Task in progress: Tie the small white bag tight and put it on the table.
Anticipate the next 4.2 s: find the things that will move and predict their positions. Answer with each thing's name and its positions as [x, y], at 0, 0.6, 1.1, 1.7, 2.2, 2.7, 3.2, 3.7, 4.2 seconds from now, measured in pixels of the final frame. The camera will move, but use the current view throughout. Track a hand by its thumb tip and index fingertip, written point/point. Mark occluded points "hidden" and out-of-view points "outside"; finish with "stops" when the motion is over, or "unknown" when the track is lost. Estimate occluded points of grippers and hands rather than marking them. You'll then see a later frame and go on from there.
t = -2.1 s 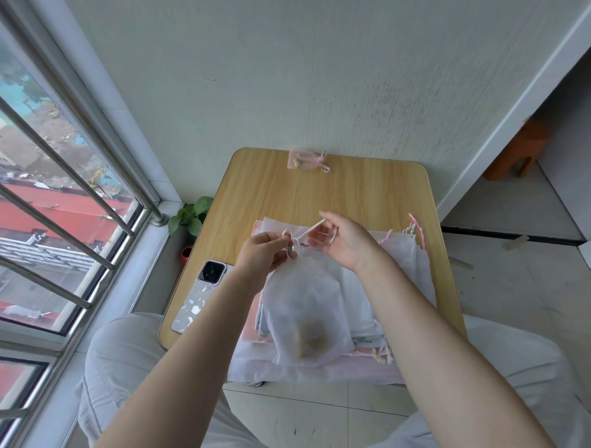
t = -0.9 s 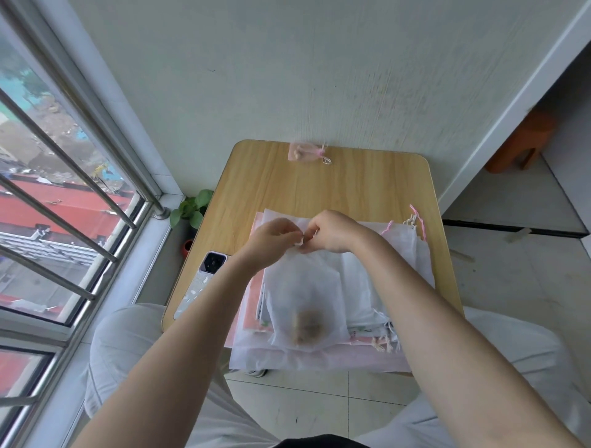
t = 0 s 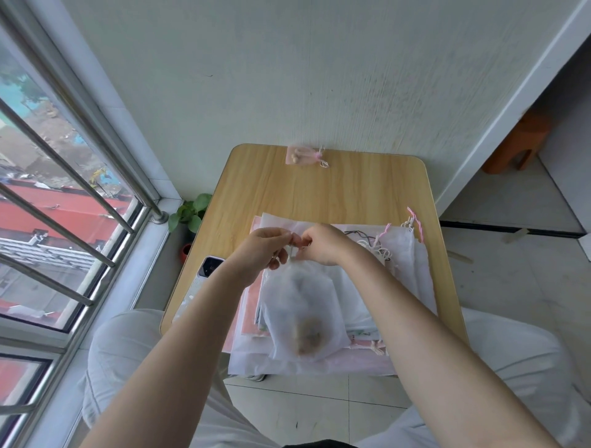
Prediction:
left hand: [290, 236]/[300, 244] [300, 242]/[305, 255] [290, 243]/[292, 254] [291, 240]/[281, 242] [290, 250]/[287, 246] [302, 250]/[293, 252] [295, 244]/[291, 246] [293, 248]/[288, 241] [299, 236]/[294, 250]
right hand: [297, 254]/[307, 256] [295, 194]/[295, 177] [300, 247]/[300, 244] [293, 254]/[298, 245] [298, 248]/[299, 243] [297, 243]/[294, 242] [300, 243]/[301, 250] [298, 248]/[298, 247] [301, 238]/[298, 241]

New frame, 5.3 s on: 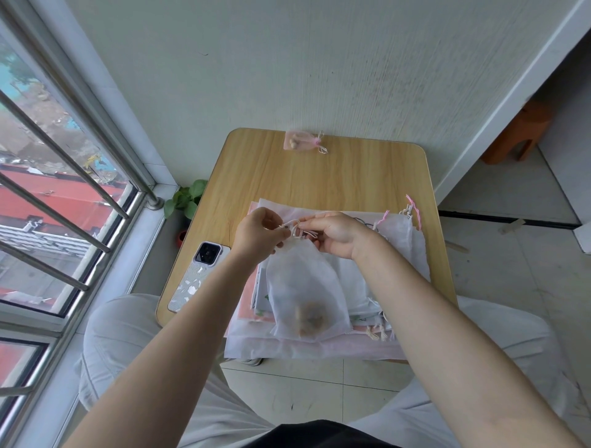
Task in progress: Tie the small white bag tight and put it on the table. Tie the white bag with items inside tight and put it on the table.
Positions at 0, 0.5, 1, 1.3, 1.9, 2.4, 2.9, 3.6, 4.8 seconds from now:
small white drawstring bag with brown item: [306, 291] [306, 289] [306, 286] [306, 286] [306, 289] [306, 287] [306, 283] [314, 268] [325, 153]
white drawstring bag with barcode-labelled items: [352, 279] [352, 279] [352, 279] [352, 279] [352, 279] [352, 279] [352, 279] [352, 279] [325, 265]
left hand: [285, 232]/[278, 226] [300, 228]/[291, 231] [289, 231]/[290, 235] [298, 227]/[293, 235] [293, 232]/[289, 230] [300, 224]/[289, 230] [271, 233]/[269, 238] [313, 218]/[294, 221] [295, 222]/[295, 223]
right hand: [297, 229]/[293, 226] [297, 228]/[293, 225] [298, 223]/[297, 220] [297, 223]/[297, 219] [299, 226]/[296, 223] [296, 227]/[294, 222] [316, 223]/[314, 215] [311, 195]/[320, 189] [352, 226]/[343, 219]

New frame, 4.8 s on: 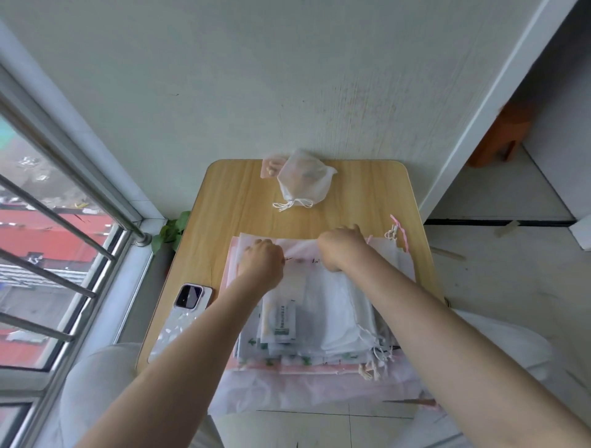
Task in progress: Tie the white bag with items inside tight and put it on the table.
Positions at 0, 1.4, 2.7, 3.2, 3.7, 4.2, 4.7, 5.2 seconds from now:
white drawstring bag with barcode-labelled items: [309, 301] [260, 323] [277, 322] [275, 316] [276, 319] [274, 332] [278, 336] [276, 320]
left hand: [277, 256]/[278, 256] [220, 243]/[228, 249] [215, 263]/[220, 262] [212, 250]/[225, 252] [257, 259]/[237, 282] [254, 246]/[266, 255] [282, 260]/[292, 270] [271, 245]/[275, 258]
right hand: [335, 256]/[326, 248] [265, 276]/[279, 276] [290, 250]/[309, 257] [311, 239]/[325, 248] [276, 259]/[287, 279] [261, 262]/[262, 273] [266, 235]/[261, 244] [282, 244]/[285, 257]

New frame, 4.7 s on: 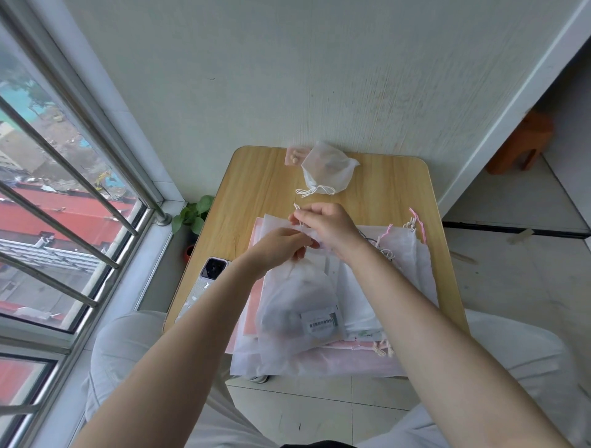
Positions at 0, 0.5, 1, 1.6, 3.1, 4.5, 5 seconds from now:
white drawstring bag with barcode-labelled items: [298, 309] [296, 295] [295, 297] [296, 297] [292, 299] [293, 309] [309, 305]
left hand: [308, 238]/[316, 249] [298, 223]/[301, 236] [294, 234]/[293, 228] [286, 237]/[287, 230] [264, 244]/[263, 246] [302, 245]/[306, 255] [287, 239]/[296, 251]
right hand: [296, 213]/[291, 221] [309, 223]/[311, 236] [297, 236]/[298, 243] [300, 232]/[289, 231] [294, 256]/[301, 257] [289, 233]/[287, 228] [291, 245]/[292, 240]

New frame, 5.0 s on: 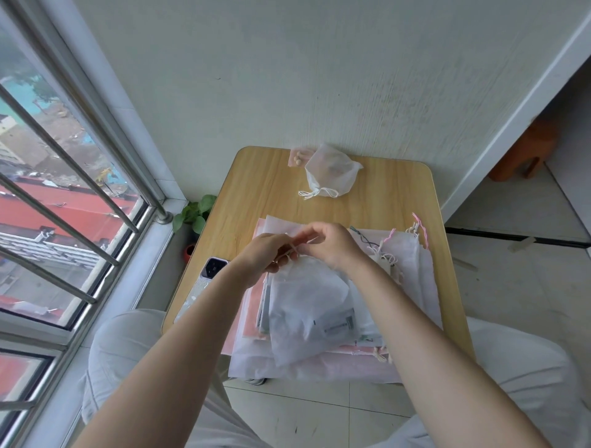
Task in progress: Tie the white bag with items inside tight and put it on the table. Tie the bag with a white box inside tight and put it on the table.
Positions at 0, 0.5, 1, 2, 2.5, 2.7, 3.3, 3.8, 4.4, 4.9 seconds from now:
white drawstring bag with barcode-labelled items: [309, 309] [306, 310] [297, 306] [295, 303] [293, 304] [292, 302] [299, 274] [312, 160] [312, 166] [312, 166]
white drawstring bag with white box: [365, 309] [365, 309] [365, 309] [365, 309] [365, 309] [365, 309] [365, 309] [365, 309] [343, 290] [344, 283]
left hand: [289, 241]/[298, 253] [297, 248]/[296, 254] [301, 247]/[300, 246] [296, 244]/[286, 239] [301, 242]/[295, 248] [287, 248]/[281, 257] [295, 222]/[285, 226] [299, 184]/[302, 186] [300, 246]/[310, 246] [335, 242]/[333, 232]
right hand: [293, 247]/[294, 242] [302, 254]/[307, 244] [303, 252]/[308, 245] [304, 248]/[304, 253] [305, 248]/[304, 248] [320, 244]/[317, 244] [307, 225]/[320, 224] [333, 154]/[333, 163] [361, 255]/[353, 243] [340, 231]/[337, 233]

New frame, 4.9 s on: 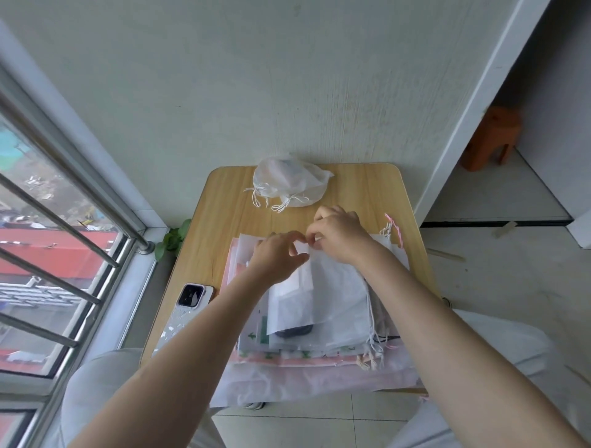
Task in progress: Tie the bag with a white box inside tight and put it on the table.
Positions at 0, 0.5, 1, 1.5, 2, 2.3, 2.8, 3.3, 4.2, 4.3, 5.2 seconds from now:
white drawstring bag with white box: [319, 294] [320, 298] [285, 332] [284, 327] [289, 334] [290, 329] [298, 323] [298, 323] [300, 346] [299, 344] [300, 336]
left hand: [307, 253]/[305, 243] [304, 262]/[300, 265] [237, 244]/[248, 251] [210, 256]/[220, 263] [210, 245]/[222, 255] [231, 242]/[241, 259] [256, 268]/[256, 289] [256, 268]/[249, 290] [302, 268]/[308, 281] [293, 264]/[301, 279] [288, 275]/[287, 264]
right hand: [309, 241]/[307, 244] [340, 259]/[350, 252] [261, 276]/[272, 275] [293, 248]/[307, 264] [313, 241]/[325, 243] [305, 253]/[308, 259] [299, 259]/[321, 268] [291, 262]/[308, 280] [277, 239]/[277, 256] [284, 246]/[288, 266] [298, 259]/[298, 268]

